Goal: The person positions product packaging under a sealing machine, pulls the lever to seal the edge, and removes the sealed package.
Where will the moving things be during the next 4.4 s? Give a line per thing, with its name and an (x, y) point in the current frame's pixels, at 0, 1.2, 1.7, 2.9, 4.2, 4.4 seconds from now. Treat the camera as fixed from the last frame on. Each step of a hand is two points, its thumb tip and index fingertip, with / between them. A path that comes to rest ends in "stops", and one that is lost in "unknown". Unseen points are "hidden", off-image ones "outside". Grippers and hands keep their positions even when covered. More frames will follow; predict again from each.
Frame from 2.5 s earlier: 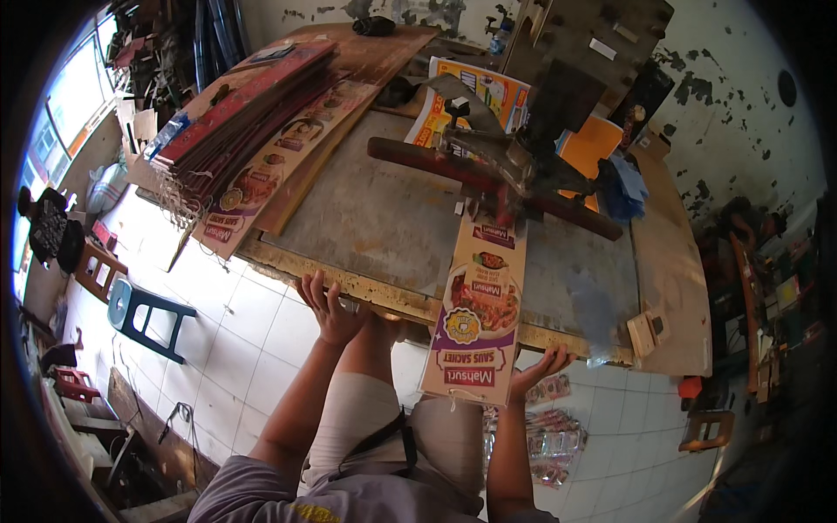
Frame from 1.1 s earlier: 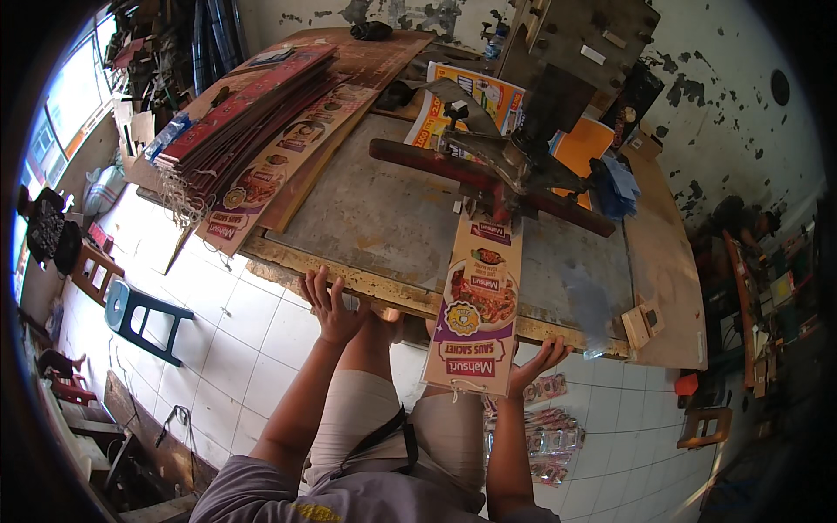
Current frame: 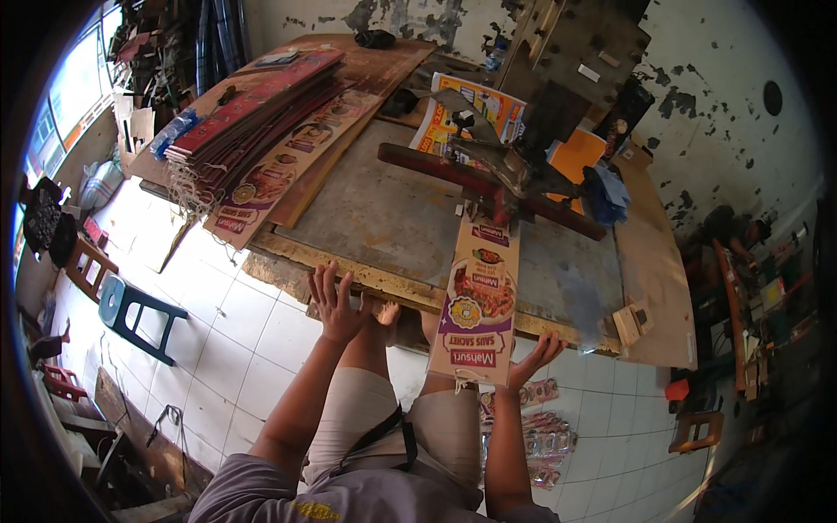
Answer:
long Mahsuri sauce sachet display card: (481, 285) (481, 285) (481, 285) (485, 263) (498, 264) (493, 259)
left hand: (362, 294)/(348, 274) (359, 302)/(353, 267) (365, 274)/(363, 259) (477, 162)/(469, 152) (501, 151)/(499, 150) (498, 145)/(500, 145)
right hand: (512, 340)/(544, 333) (523, 367)/(547, 337) (501, 378)/(535, 340) (472, 395)/(496, 352) (479, 384)/(508, 338) (476, 383)/(508, 338)

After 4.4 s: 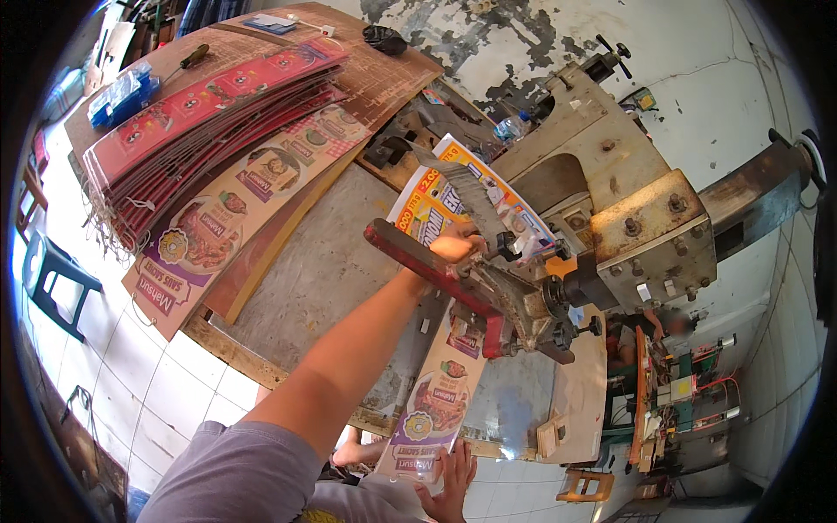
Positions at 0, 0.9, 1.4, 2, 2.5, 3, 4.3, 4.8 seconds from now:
long Mahsuri sauce sachet display card: (447, 377) (453, 367) (453, 360) (453, 361) (448, 355) (450, 353) (441, 356) (427, 359)
left hand: (483, 241)/(485, 239) (486, 232)/(492, 231) (485, 224)/(491, 225) (489, 232)/(493, 233) (482, 227)/(484, 231) (471, 222)/(475, 229) (449, 245)/(450, 253) (446, 247)/(446, 252)
right hand: (410, 484)/(445, 449) (418, 475)/(449, 444) (422, 467)/(451, 436) (420, 468)/(451, 437) (419, 463)/(448, 430) (423, 460)/(453, 420) (422, 461)/(451, 418) unknown

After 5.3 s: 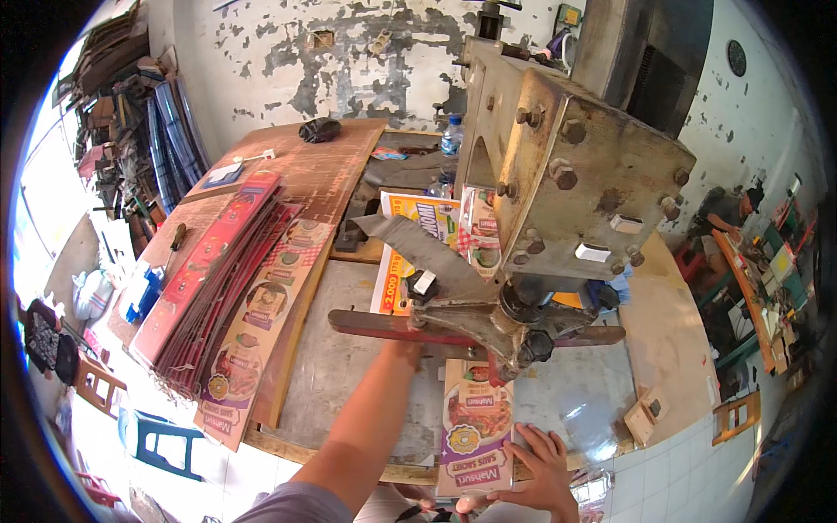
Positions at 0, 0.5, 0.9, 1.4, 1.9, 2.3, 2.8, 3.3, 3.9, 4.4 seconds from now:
left hand: (444, 286)/(450, 286) (447, 286)/(453, 282) (451, 288)/(457, 282) (449, 287)/(453, 280) (441, 284)/(443, 274) (443, 273)/(437, 261) (416, 326)/(412, 301) (413, 445)/(409, 414) (411, 444)/(410, 423) (408, 443)/(407, 422)

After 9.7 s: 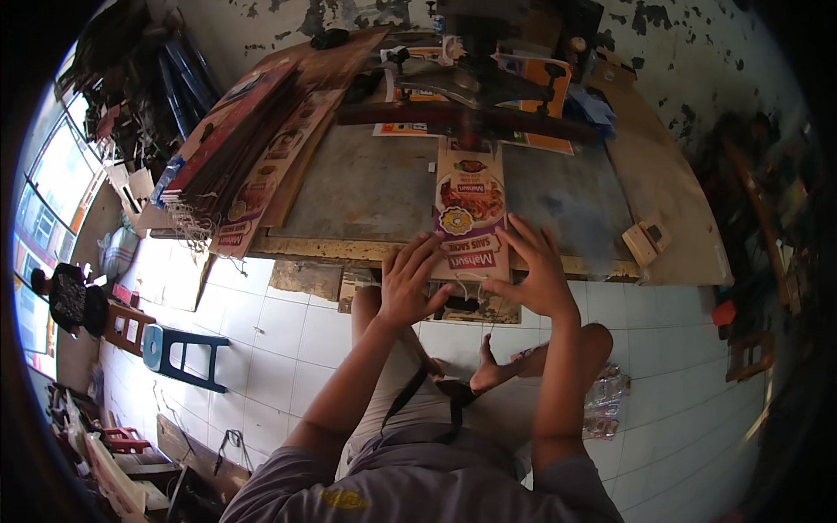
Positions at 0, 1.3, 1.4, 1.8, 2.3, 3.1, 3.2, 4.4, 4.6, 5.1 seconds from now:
left hand: (452, 283)/(443, 248) (454, 260)/(444, 238) (453, 260)/(444, 238) (452, 267)/(445, 238) (454, 273)/(447, 242) stops
right hand: (486, 287)/(504, 230) (491, 256)/(504, 217) (490, 256)/(504, 218) (489, 262)/(505, 221) stops

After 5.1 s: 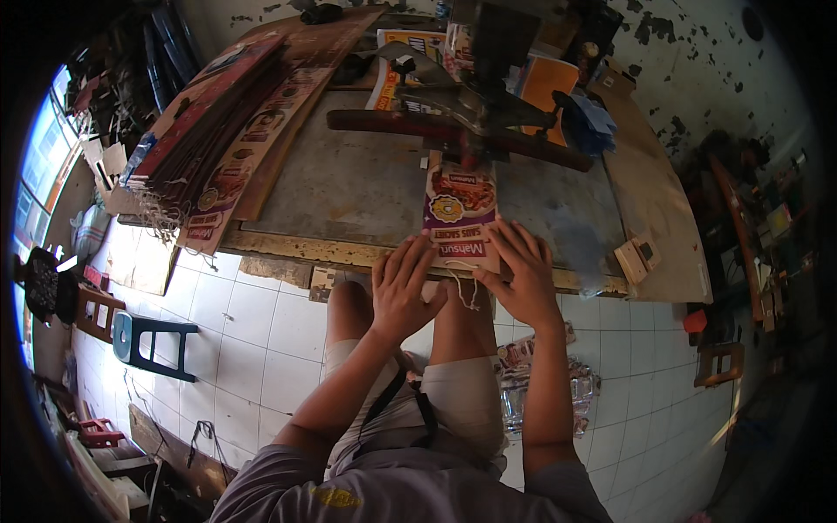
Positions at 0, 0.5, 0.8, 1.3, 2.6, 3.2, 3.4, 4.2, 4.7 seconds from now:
right hand: (476, 275)/(491, 229) (477, 272)/(491, 226) (479, 272)/(491, 226) (477, 272)/(492, 226) (492, 273)/(505, 249) (494, 280)/(506, 254) (493, 281)/(503, 255) unknown

